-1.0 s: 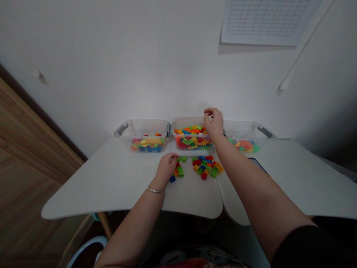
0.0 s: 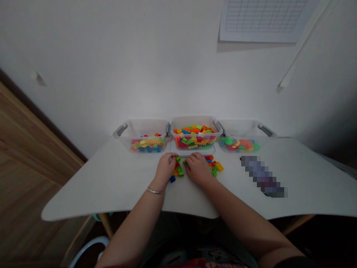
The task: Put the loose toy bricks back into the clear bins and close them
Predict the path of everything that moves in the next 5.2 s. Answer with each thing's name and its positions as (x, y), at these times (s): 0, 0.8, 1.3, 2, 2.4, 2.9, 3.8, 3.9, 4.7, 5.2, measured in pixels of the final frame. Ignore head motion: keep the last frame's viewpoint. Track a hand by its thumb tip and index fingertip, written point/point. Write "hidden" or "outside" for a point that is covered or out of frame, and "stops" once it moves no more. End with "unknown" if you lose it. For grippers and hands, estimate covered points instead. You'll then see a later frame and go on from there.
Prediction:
light green brick: (185, 162) (186, 166) (200, 134) (193, 124) hidden hidden hidden hidden hidden hidden
right hand: (187, 166)/(185, 164) (187, 168)/(184, 165) (199, 136)/(199, 131) (190, 127)/(190, 124) (192, 122)/(191, 116) (177, 170)/(174, 162) (179, 172)/(177, 164) (180, 171)/(180, 162) (183, 172)/(178, 165) (201, 161)/(199, 154)

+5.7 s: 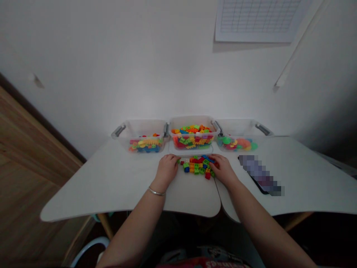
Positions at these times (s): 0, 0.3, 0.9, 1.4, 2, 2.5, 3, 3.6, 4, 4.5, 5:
small lime green brick: hidden (178, 163) (172, 132) (176, 130) hidden hidden hidden hidden hidden hidden hidden
small red brick: (182, 162) (182, 162) (182, 162) (182, 162) (182, 162) (181, 163) (180, 164) (179, 140) (181, 129) hidden hidden
left hand: (174, 164)/(181, 159) (175, 165)/(181, 161) (173, 136)/(170, 131) (178, 130)/(179, 128) (181, 142)/(183, 137) (181, 167)/(188, 162) (179, 165)/(182, 164) (180, 143)/(181, 139) (182, 130)/(183, 128) (182, 130)/(183, 127) (187, 159)/(192, 155)

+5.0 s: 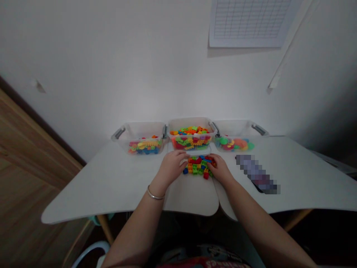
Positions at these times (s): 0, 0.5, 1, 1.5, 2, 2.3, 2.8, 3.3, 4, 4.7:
lime green square brick: (182, 167) (180, 167) (178, 168) (178, 166) (174, 128) (178, 126) hidden hidden hidden hidden
left hand: (186, 160)/(190, 155) (180, 170)/(188, 166) (176, 170)/(179, 165) (176, 169)/(181, 163) (174, 132)/(172, 126) (177, 129)/(178, 123) (176, 127)/(178, 120) (179, 131)/(180, 125) (188, 175)/(188, 168) (183, 171)/(186, 166)

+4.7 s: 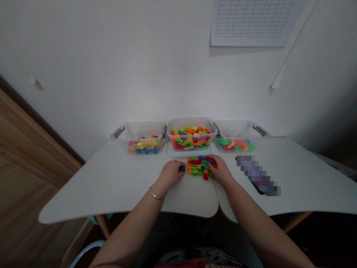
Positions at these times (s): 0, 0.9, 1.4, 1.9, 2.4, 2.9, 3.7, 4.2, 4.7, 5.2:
blue square brick: (182, 169) (173, 122) hidden hidden hidden hidden hidden hidden hidden hidden
small orange brick: hidden hidden hidden hidden hidden hidden (217, 161) (216, 133) (204, 123) hidden
left hand: (183, 172)/(186, 167) (173, 126)/(173, 121) (175, 127)/(176, 123) (181, 134)/(181, 131) (180, 137)/(179, 136) (189, 167)/(194, 162) (183, 166)/(188, 162) stops
right hand: (208, 164)/(206, 158) (209, 163)/(207, 157) (208, 163)/(206, 158) (209, 164)/(206, 157) (209, 163)/(207, 157) (211, 163)/(207, 157) (212, 161)/(210, 161) (217, 136)/(216, 135) (205, 125)/(203, 123) (211, 125)/(210, 122)

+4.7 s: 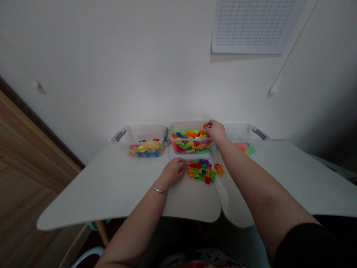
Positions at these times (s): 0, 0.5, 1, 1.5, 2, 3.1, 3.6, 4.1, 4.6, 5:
long yellow brick: (220, 170) (220, 170) (219, 167) (222, 169) (201, 172) (202, 123) hidden hidden hidden hidden
left hand: (184, 170)/(189, 166) (183, 170)/(189, 166) (184, 170)/(190, 167) (184, 170)/(190, 167) (195, 174)/(196, 166) (186, 170)/(187, 166) (186, 170)/(187, 166) (186, 168)/(187, 161) (187, 170)/(187, 154) (183, 166)/(188, 161)
right hand: (207, 128)/(205, 127) (213, 128)/(211, 125) (219, 166)/(220, 160) (219, 170)/(218, 166) (200, 175)/(198, 169) (202, 125)/(205, 121) (201, 125)/(201, 121) (198, 153)/(196, 147) (190, 172)/(187, 165) (193, 170)/(193, 165)

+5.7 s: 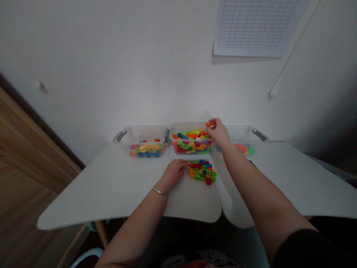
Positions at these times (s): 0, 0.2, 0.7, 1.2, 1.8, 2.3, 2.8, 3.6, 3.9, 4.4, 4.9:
white brick: hidden hidden (187, 165) (187, 165) (186, 166) (194, 153) (201, 122) hidden hidden hidden hidden
long red brick: hidden hidden hidden hidden hidden hidden (198, 166) (198, 166) (198, 166) (193, 165) (189, 165)
left hand: (184, 168)/(191, 166) (183, 167)/(190, 165) (182, 168)/(189, 164) (179, 167)/(186, 160) (176, 165)/(182, 161) (177, 164)/(182, 161) (179, 166)/(184, 163) (185, 169)/(189, 165) stops
right hand: (208, 128)/(209, 122) (206, 130)/(207, 125) (208, 130)/(206, 124) (193, 157)/(191, 152) (186, 170)/(185, 168) (194, 154)/(194, 151) (200, 122)/(201, 120) (203, 125)/(202, 120) (199, 148)/(196, 146) (192, 166)/(190, 162) (190, 166)/(186, 163)

